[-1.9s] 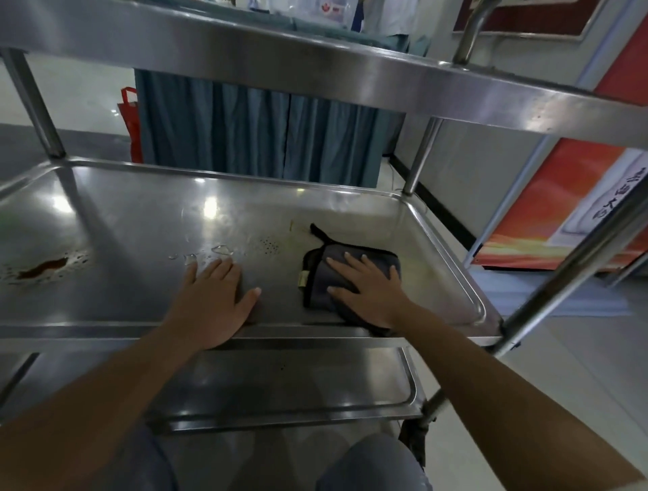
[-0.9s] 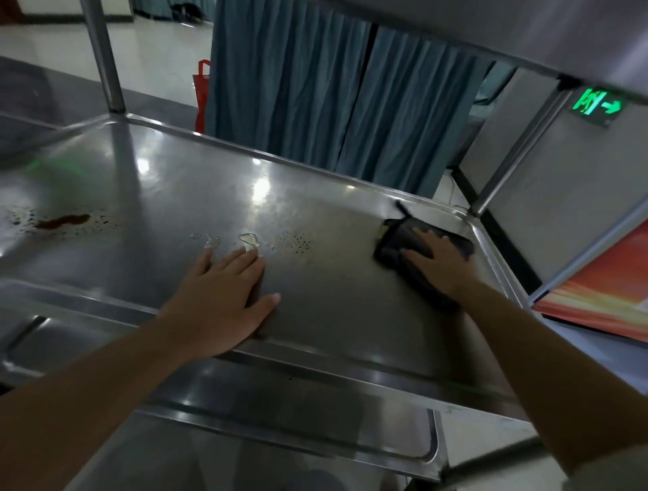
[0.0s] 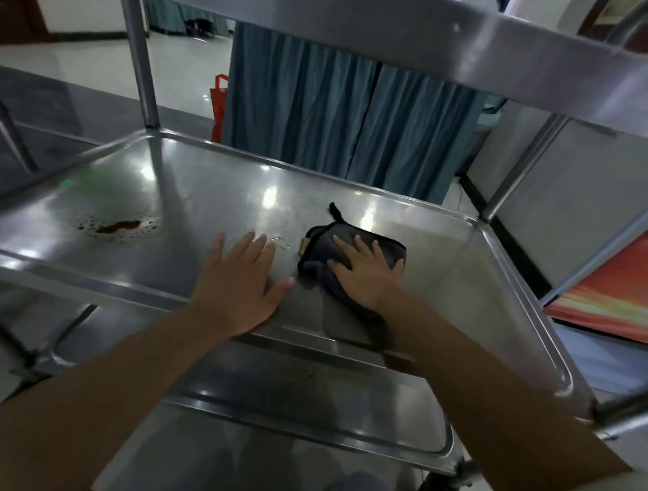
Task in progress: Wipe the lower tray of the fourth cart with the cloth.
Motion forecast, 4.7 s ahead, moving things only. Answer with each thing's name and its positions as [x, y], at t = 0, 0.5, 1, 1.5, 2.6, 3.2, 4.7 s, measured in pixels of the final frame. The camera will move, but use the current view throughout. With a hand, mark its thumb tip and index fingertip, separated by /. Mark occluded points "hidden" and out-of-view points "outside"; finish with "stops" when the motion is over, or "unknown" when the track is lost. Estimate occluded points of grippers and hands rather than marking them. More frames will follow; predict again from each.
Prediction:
dark gray and yellow cloth: [350, 265] [328, 227] [278, 230] [393, 295] [425, 299] [385, 302] [288, 274]
left hand: [290, 273]/[271, 238] [256, 260]/[235, 230] [246, 251]/[229, 219] [259, 264]/[251, 267] [314, 286]/[303, 282] [199, 270]/[190, 268] [106, 267]/[66, 225]
right hand: [328, 259]/[330, 236] [310, 221]/[312, 203] [261, 224]/[256, 209] [375, 296]/[380, 265] [401, 290]/[412, 264] [355, 297]/[368, 269] [266, 271]/[269, 243]

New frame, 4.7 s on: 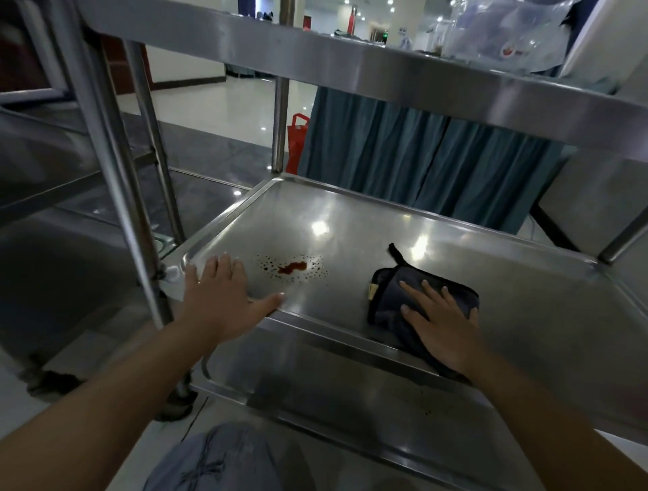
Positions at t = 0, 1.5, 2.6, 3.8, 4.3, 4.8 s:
dark gray and yellow cloth: [422, 309] [265, 244] [282, 218] [399, 289] [441, 287] [385, 245]
left hand: [282, 294]/[237, 254] [224, 248]/[212, 228] [246, 249]/[235, 234] [290, 271]/[262, 264] [358, 282]/[342, 271] [366, 282]/[345, 264]
right hand: [402, 304]/[400, 278] [229, 256]/[243, 228] [257, 218]/[265, 202] [377, 286]/[378, 261] [422, 284]/[425, 260] [365, 244]/[376, 225]

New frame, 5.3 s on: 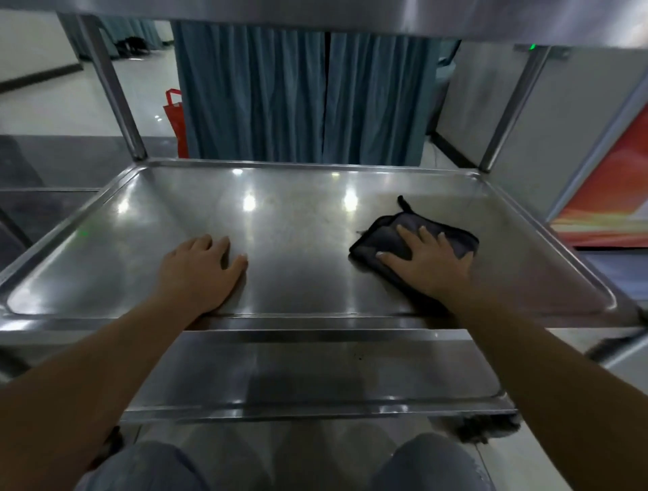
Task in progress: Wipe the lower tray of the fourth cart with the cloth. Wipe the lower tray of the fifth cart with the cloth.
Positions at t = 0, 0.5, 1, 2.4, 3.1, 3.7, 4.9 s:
dark gray and yellow cloth: [415, 251] [358, 296] [388, 304] [342, 434] [326, 383] [419, 378] [447, 380]
left hand: [242, 255]/[226, 243] [281, 306]/[273, 270] [290, 311]/[288, 278] [297, 396]/[307, 394] [273, 392]/[247, 369] stops
right hand: [382, 252]/[399, 223] [350, 299]/[344, 270] [405, 295]/[386, 264] [345, 432]/[355, 415] [317, 410]/[327, 386] [391, 378]/[412, 362] [426, 371]/[455, 367]

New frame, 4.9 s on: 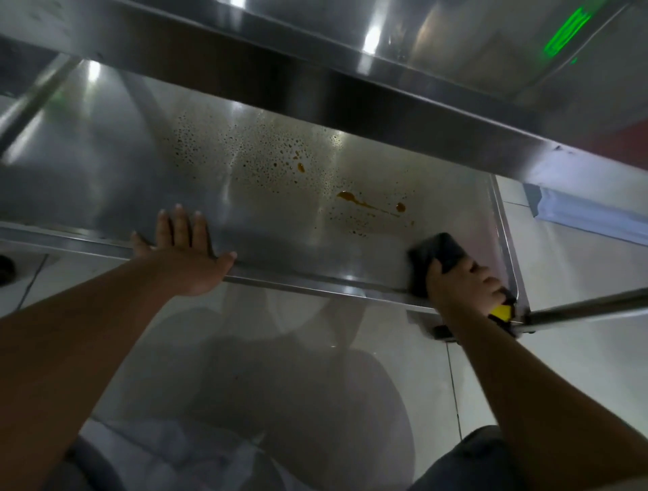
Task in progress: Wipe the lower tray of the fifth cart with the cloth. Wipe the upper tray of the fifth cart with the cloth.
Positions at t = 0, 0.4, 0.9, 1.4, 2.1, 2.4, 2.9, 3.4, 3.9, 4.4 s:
dark gray and yellow cloth: [456, 278] [325, 251] [205, 233] [224, 223] [316, 222] [283, 228] [427, 257] [459, 291] hidden hidden
left hand: [235, 250]/[198, 213] [165, 250]/[173, 221] [132, 235]/[104, 194] [86, 241]/[28, 180] [80, 236]/[78, 189] [142, 220]/[120, 189] [283, 235]/[262, 220] [312, 284]/[294, 243] unknown
right hand: [435, 264]/[470, 266] [300, 249]/[334, 217] [166, 244]/[182, 199] [188, 225]/[209, 185] [296, 223]/[311, 191] [249, 234]/[271, 196] [406, 267]/[420, 230] [451, 317]/[454, 264] unknown

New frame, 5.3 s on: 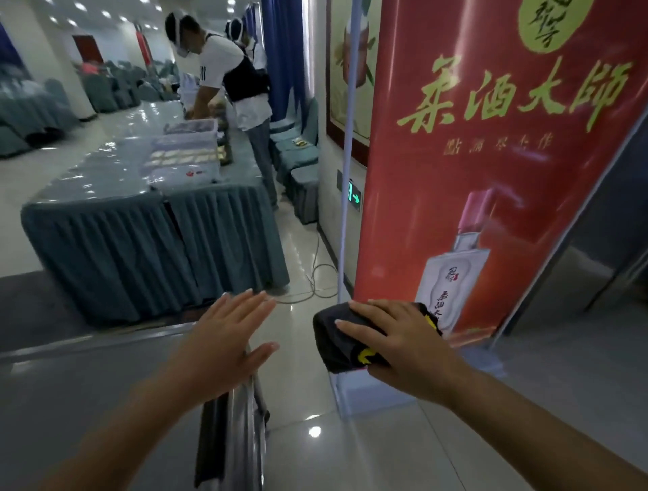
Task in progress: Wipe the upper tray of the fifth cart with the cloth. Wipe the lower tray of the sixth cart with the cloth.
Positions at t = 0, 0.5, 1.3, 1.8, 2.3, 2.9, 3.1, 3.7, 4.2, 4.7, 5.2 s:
dark gray and yellow cloth: [362, 336] [319, 229] [167, 229] [137, 232] [103, 232] [24, 270] [12, 291] [84, 323] [130, 394] [140, 441] [169, 442]
left hand: [278, 342]/[275, 293] [277, 259]/[259, 233] [136, 275]/[106, 261] [133, 259]/[104, 259] [109, 233]/[77, 265] [49, 289]/[13, 305] [55, 298]/[20, 315] [134, 304]/[127, 323] [180, 370]/[186, 385] [197, 430]/[215, 440] [191, 440]/[222, 448]
right hand: [374, 368]/[344, 325] [331, 244]/[307, 220] [185, 238]/[153, 225] [154, 235]/[126, 231] [118, 235]/[91, 234] [47, 266]/[15, 275] [32, 285]/[5, 297] [84, 315]/[81, 332] [130, 387]/[128, 404] [150, 432]/[145, 449] [179, 433]/[179, 451]

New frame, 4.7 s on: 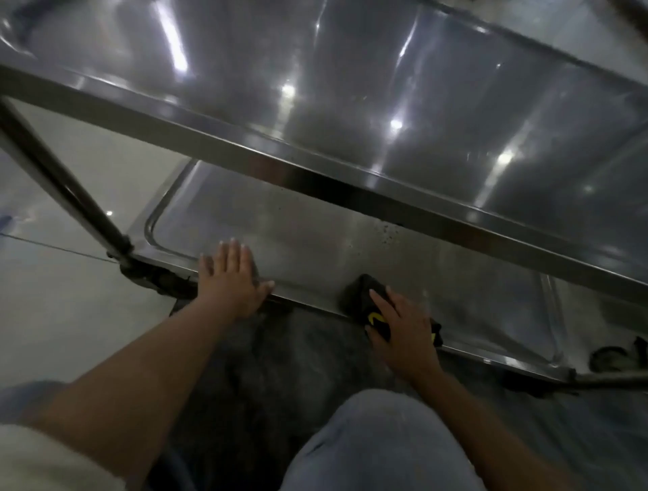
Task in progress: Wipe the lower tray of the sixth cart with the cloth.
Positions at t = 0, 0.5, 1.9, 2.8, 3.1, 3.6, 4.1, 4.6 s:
dark gray and yellow cloth: [385, 312] [330, 278] [360, 255] [247, 243] [286, 216] [273, 236] [246, 185] [323, 220]
left hand: [273, 277]/[244, 241] [289, 272]/[237, 231] [290, 276]/[238, 228] [232, 260]/[182, 213] [233, 264]/[183, 213] [235, 264]/[189, 213] [235, 264]/[208, 212] [271, 247]/[236, 210]
right hand: [369, 328]/[374, 292] [309, 287]/[312, 253] [341, 241]/[359, 219] [235, 255]/[222, 226] [273, 224]/[276, 196] [266, 254]/[261, 218] [236, 193]/[236, 165] [314, 227]/[319, 198]

